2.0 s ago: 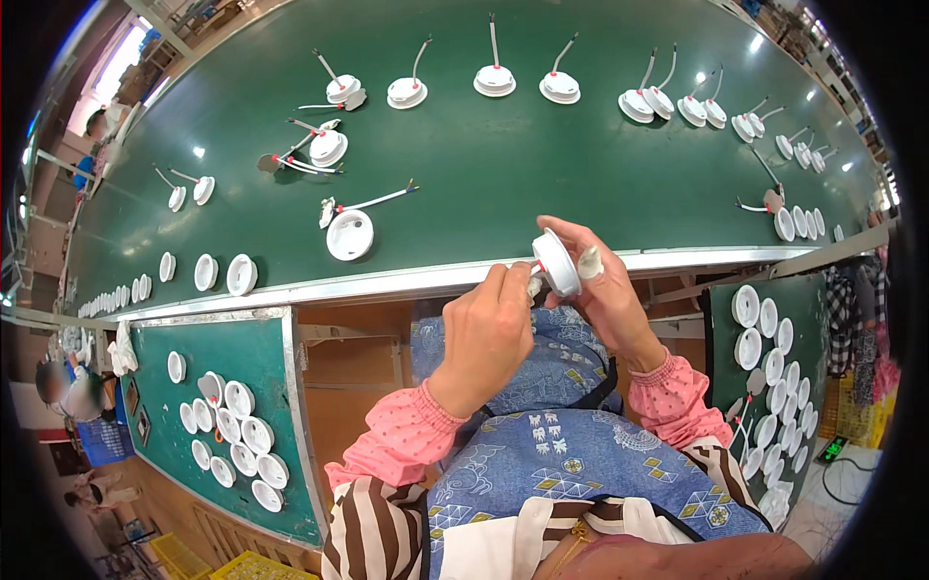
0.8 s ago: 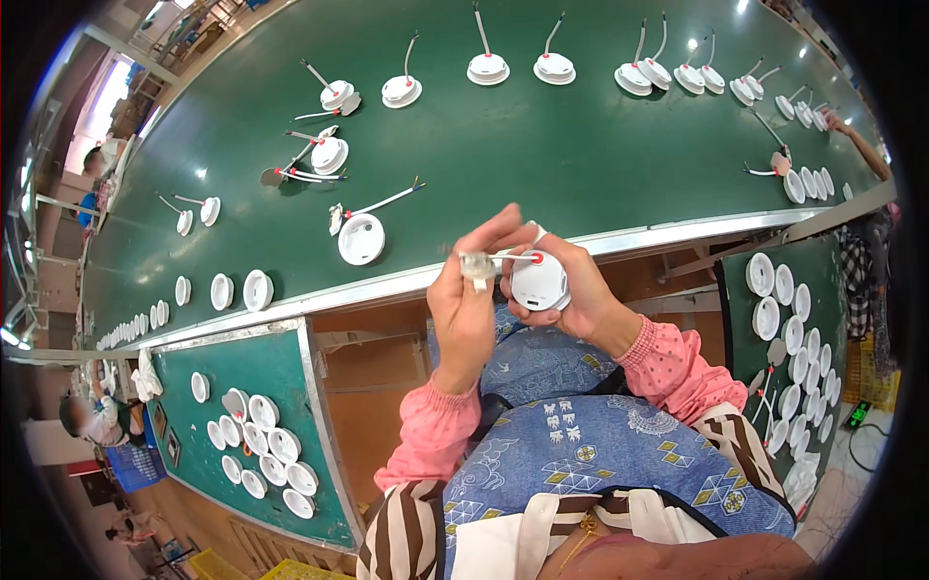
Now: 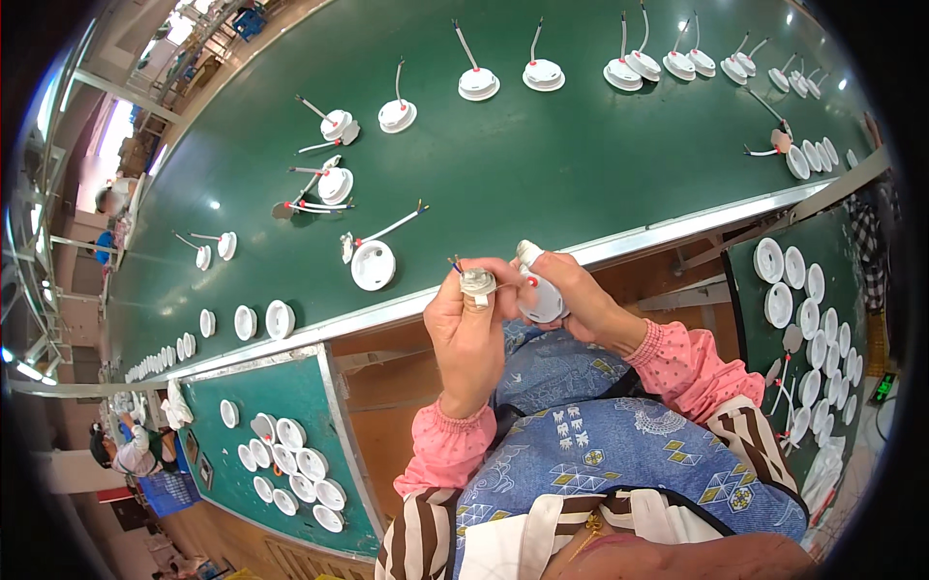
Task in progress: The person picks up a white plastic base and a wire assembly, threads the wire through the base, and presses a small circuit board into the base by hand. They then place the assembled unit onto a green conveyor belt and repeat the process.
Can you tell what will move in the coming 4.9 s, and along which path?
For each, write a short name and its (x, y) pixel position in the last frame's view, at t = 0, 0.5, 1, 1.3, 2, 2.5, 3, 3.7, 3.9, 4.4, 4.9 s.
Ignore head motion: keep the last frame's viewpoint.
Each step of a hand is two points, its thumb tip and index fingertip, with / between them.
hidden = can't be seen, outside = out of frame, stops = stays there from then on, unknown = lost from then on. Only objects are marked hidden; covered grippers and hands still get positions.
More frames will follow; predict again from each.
white round lamp unit with cable: (539, 296) (453, 120) (485, 105) stops
circuit board with white cable: (286, 209) (286, 209) (303, 191) (296, 207) (505, 304) (539, 271) (553, 297) (587, 246) (599, 227) (610, 217) (597, 220)
white round plastic base: (373, 264) (373, 264) (373, 264) (373, 264) (373, 264) (373, 264) (373, 264) (373, 264) (373, 264) (373, 264) (527, 225)
left hand: (484, 278)/(513, 273) (419, 83)/(418, 81) (303, 193)/(299, 204) (293, 204)/(294, 203) (508, 303)/(516, 281) (523, 294)/(531, 285) (547, 311)/(558, 322) (514, 347)/(523, 330) (460, 299)/(427, 250) (473, 278)/(454, 218) (533, 268)/(506, 210)
right hand: (529, 250)/(513, 278) (592, 212)/(566, 226) (590, 226)/(577, 233) (579, 237)/(570, 241) (531, 237)/(516, 243) (552, 266)/(543, 264) (559, 296)/(555, 297) (600, 234)/(592, 235) (615, 215)/(607, 221) (625, 213)/(615, 214) (610, 218)/(605, 215)

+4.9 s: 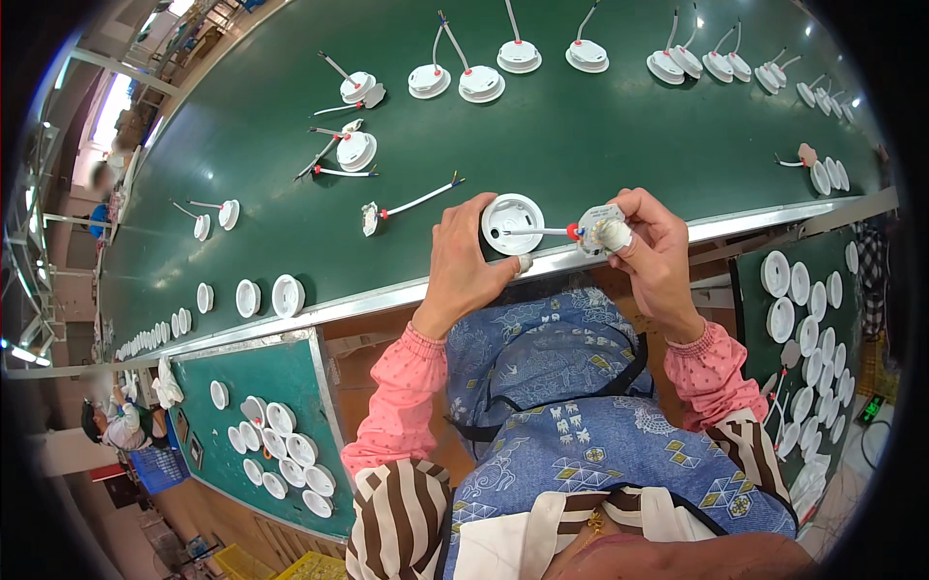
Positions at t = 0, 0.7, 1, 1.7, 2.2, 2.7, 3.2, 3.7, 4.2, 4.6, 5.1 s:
circuit board with white cable: (589, 232) (539, 261) (537, 270) (538, 288) (507, 304) (557, 306) (573, 292) (563, 283) (540, 296) (506, 320) (500, 310)
white round plastic base: (512, 225) (530, 257) (534, 264) (535, 282) (502, 289) (543, 301) (562, 290) (556, 285) (537, 293) (506, 300) (505, 302)
left hand: (520, 265)/(493, 201) (539, 293)/(511, 227) (548, 301)/(515, 233) (512, 302)/(523, 295) (495, 304)/(502, 294) (518, 323)/(533, 312) (539, 327)/(549, 330) (533, 325)/(546, 333) (498, 326)/(511, 312) (502, 336)/(477, 276) (500, 322)/(481, 282)
right hand: (606, 225)/(600, 220) (564, 265)/(564, 252) (559, 281)/(556, 267) (568, 303)/(562, 290) (535, 333)/(511, 271) (553, 337)/(520, 279) (537, 313)/(527, 276) (536, 298)/(526, 273) (536, 332)/(502, 263) (539, 327)/(491, 277) (536, 299)/(529, 296)

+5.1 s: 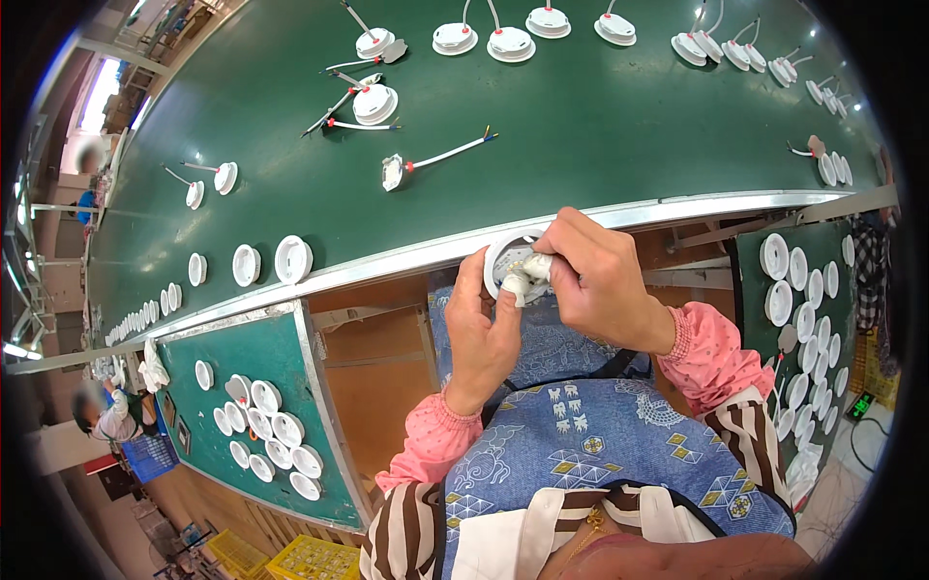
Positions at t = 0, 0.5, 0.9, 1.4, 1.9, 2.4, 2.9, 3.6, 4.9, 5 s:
circuit board with white cable: (518, 270) (518, 265) (522, 269) (525, 278) (521, 254) (519, 289) (514, 277) (511, 273) (532, 254) (536, 252)
white round plastic base: (518, 265) (518, 267) (525, 273) (525, 282) (525, 258) (524, 292) (518, 280) (514, 276) (564, 251) (558, 243)
left hand: (516, 284)/(496, 242) (509, 272)/(502, 243) (521, 275)/(520, 247) (508, 276)/(508, 248) (511, 278)/(477, 227) (504, 297)/(501, 251) (497, 288)/(496, 241) (487, 277)/(493, 234) (522, 276)/(529, 246) (525, 272)/(528, 254)
right hand: (557, 259)/(552, 253) (549, 256)/(540, 226) (552, 259)/(531, 237) (540, 269)/(539, 252) (540, 253)/(540, 235) (537, 283)/(528, 267) (531, 269)/(524, 254) (528, 266)/(524, 251) (557, 241)/(539, 214) (566, 227)/(544, 185)

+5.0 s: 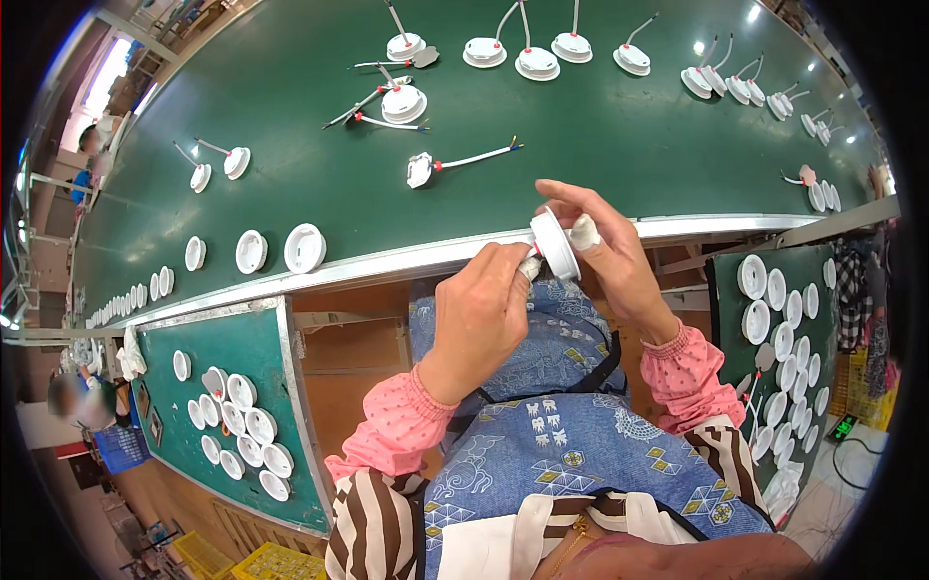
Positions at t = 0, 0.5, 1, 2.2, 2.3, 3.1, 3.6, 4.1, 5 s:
circuit board with white cable: (534, 252) (550, 274) (540, 236) (439, 197) (465, 249) (319, 105) (307, 90) (357, 58) (357, 58)
white round plastic base: (555, 245) (558, 282) (544, 263) (498, 288) (489, 277) (328, 89) (325, 104) (361, 81) (361, 81)
circuit board with white cable: (436, 165) (436, 165) (436, 165) (436, 165) (436, 165) (463, 165) (527, 190) (552, 218) (554, 233)
left hand: (522, 271)/(527, 254) (522, 267)/(538, 260) (444, 265)/(443, 207) (459, 207)/(488, 224) (424, 207)/(449, 212) (303, 126)/(305, 121) (291, 82)/(291, 78) (463, 217)/(510, 196) (510, 278)/(525, 243)
right hand: (563, 229)/(544, 194) (550, 246)/(544, 259) (547, 213)/(525, 236) (486, 235)/(469, 266) (478, 225)/(452, 256) (480, 167)/(477, 155) (516, 194)/(510, 182) (526, 260)/(517, 247) (556, 244)/(541, 237)

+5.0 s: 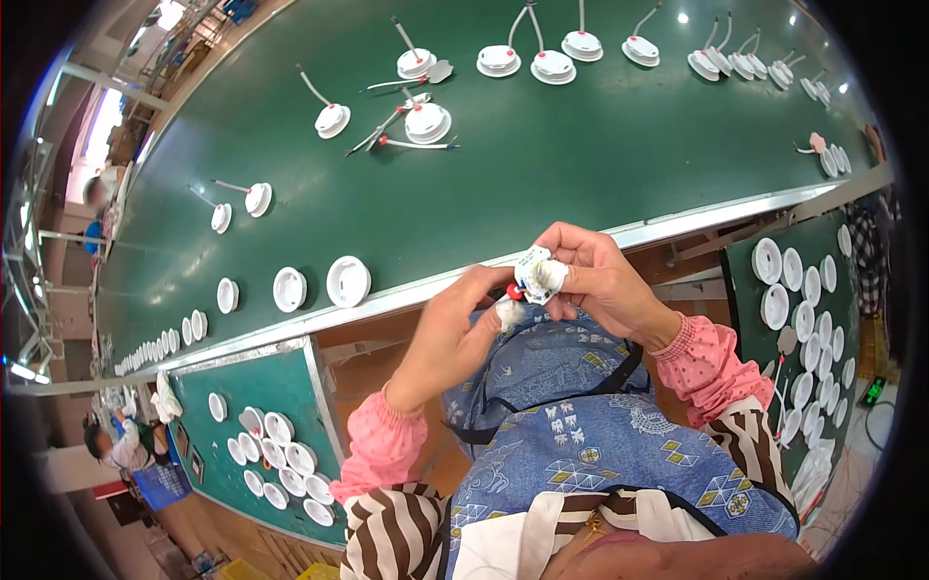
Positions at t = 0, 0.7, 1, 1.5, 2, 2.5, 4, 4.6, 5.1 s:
circuit board with white cable: (531, 277) (566, 271) (543, 287) (566, 237) (545, 213) (549, 209) (515, 273) (535, 276) (559, 288)
white round plastic base: (347, 281) (347, 281) (347, 281) (367, 269) (427, 235) (433, 230) (519, 265) (526, 262) (547, 283)
left hand: (505, 311)/(516, 272) (496, 309)/(504, 292) (484, 354)/(495, 333) (394, 280)/(345, 242) (446, 262)/(394, 210) (432, 271)/(392, 215) (515, 298)/(518, 219) (524, 296)/(508, 236) (530, 316)/(541, 308)
right hand: (546, 272)/(531, 264) (586, 259)/(570, 255) (573, 261)/(559, 264) (600, 222)/(581, 207) (588, 204)/(574, 199) (591, 202)/(578, 197) (556, 270)/(543, 256) (558, 281)/(544, 270) (572, 302)/(549, 253)

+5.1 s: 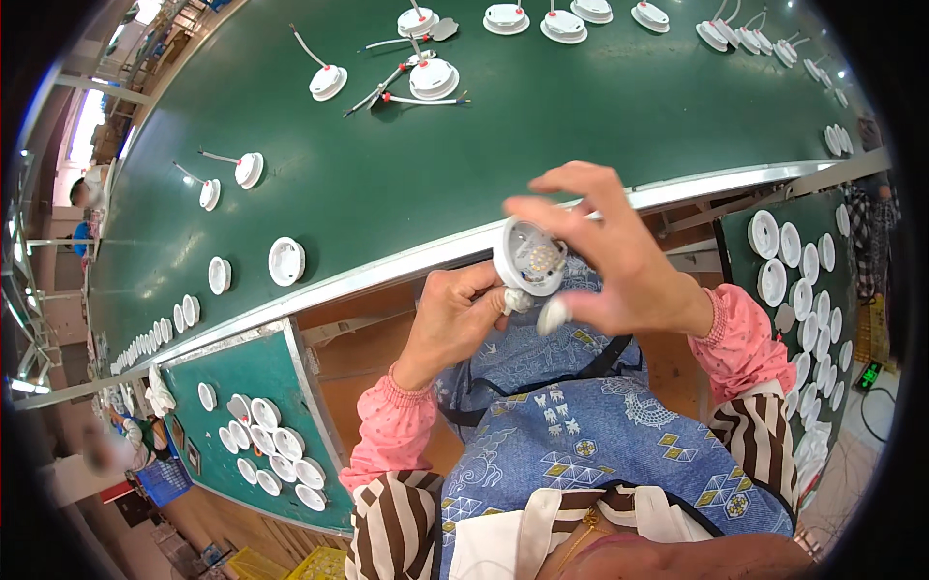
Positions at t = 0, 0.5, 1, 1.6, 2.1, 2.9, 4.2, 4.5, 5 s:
circuit board with white cable: (539, 260) (557, 282) (540, 259) (540, 258) (523, 280) (498, 288) (503, 298) (501, 314) (497, 290)
white round plastic base: (530, 255) (545, 289) (526, 261) (526, 265) (514, 282) (495, 290) (503, 298) (499, 317) (495, 295)
left hand: (512, 291)/(523, 282) (515, 316)/(534, 321) (515, 298)/(534, 298) (515, 307)/(535, 293) (486, 309)/(497, 290) (492, 301)/(476, 261) (496, 316)/(477, 277) (484, 318)/(474, 290) (481, 298)/(475, 267)
right hand: (555, 275)/(527, 222) (544, 320)/(514, 284) (506, 283)/(488, 239) (504, 278)/(503, 263) (518, 324)/(475, 255) (531, 280)/(517, 272) (526, 287)/(507, 256) (524, 310)/(501, 280) (515, 283)/(504, 264)

